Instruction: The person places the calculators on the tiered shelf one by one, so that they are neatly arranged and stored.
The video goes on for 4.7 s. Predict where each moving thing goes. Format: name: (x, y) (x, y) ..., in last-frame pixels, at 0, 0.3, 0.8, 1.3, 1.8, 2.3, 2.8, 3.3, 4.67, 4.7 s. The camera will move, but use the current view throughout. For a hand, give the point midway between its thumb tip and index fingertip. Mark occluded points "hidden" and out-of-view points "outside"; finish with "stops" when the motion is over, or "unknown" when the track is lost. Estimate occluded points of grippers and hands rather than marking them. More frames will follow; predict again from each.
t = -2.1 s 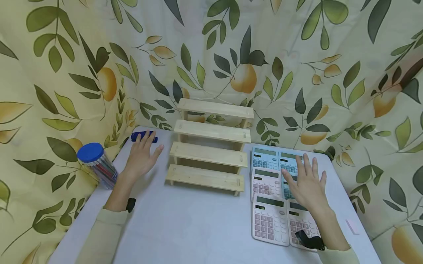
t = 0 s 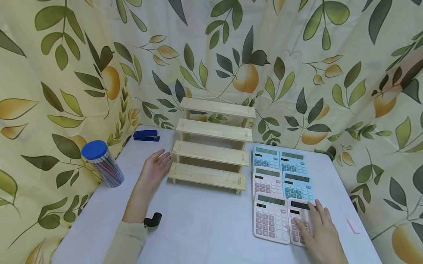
pink calculator: (306, 224) (306, 224) (306, 224) (309, 224) (309, 224) (310, 223) (312, 214) (300, 199) (284, 168) (284, 168)
left hand: (170, 151) (173, 154) (178, 162) stops
right hand: (310, 209) (306, 215) (304, 225) (309, 227) (308, 227) (308, 227) (310, 214) (299, 200) (285, 172) (285, 172)

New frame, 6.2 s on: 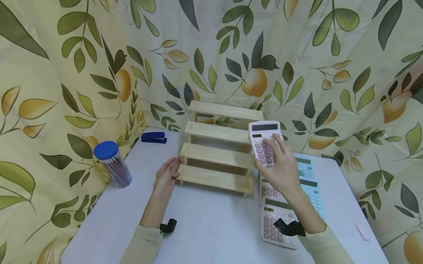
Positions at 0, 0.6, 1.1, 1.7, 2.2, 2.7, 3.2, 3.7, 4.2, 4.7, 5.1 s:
pink calculator: (267, 144) (256, 135) (246, 127) (237, 121) (232, 116) (224, 111) (220, 107) (218, 104) (214, 103) stops
right hand: (268, 150) (255, 141) (246, 135) (237, 128) (232, 122) (225, 118) (220, 112) (217, 110) (213, 106) (210, 104) (213, 107)

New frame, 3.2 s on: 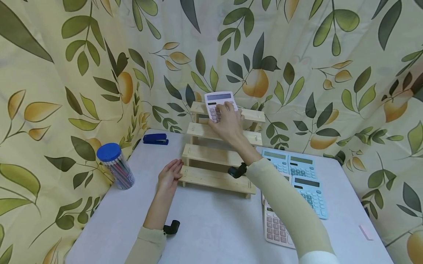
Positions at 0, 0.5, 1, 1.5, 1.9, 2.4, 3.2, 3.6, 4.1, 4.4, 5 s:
pink calculator: (221, 108) (219, 105) (215, 104) stops
right hand: (221, 113) (218, 111) (214, 107) (211, 105) (215, 108) (227, 117) (254, 144) (267, 159) (282, 179) (286, 189) (287, 201)

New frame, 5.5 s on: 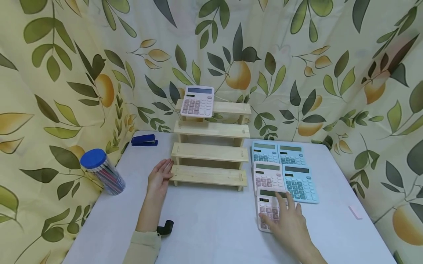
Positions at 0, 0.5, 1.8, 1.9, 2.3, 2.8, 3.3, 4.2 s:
pink calculator: (274, 210) (274, 210) (273, 209) (273, 207) (275, 192) (278, 165) (271, 143) (268, 132)
right hand: (275, 204) (270, 212) (273, 211) (274, 208) (276, 193) (279, 163) (272, 144) (269, 134)

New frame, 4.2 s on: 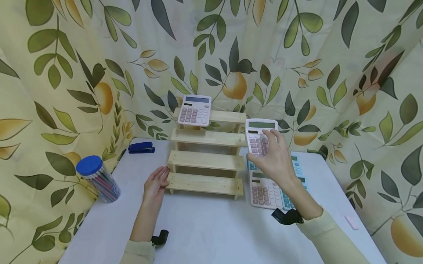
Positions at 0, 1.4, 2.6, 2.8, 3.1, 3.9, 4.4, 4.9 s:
pink calculator: (263, 140) (251, 123) (235, 111) (233, 110) (230, 109) stops
right hand: (264, 142) (252, 125) (234, 114) (232, 113) (229, 112) (227, 112) (236, 115) (248, 126)

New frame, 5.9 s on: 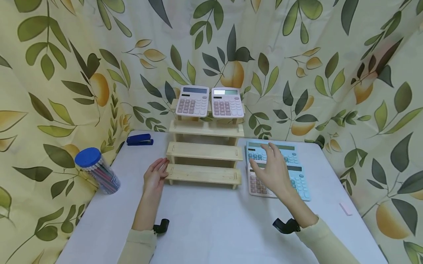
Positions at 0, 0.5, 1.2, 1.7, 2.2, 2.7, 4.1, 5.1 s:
pink calculator: (262, 179) (262, 179) (262, 179) (262, 178) (260, 177) (260, 177) (261, 176) (264, 169)
right hand: (264, 153) (268, 170) (266, 181) (262, 183) (259, 183) (259, 180) (264, 177) (268, 171)

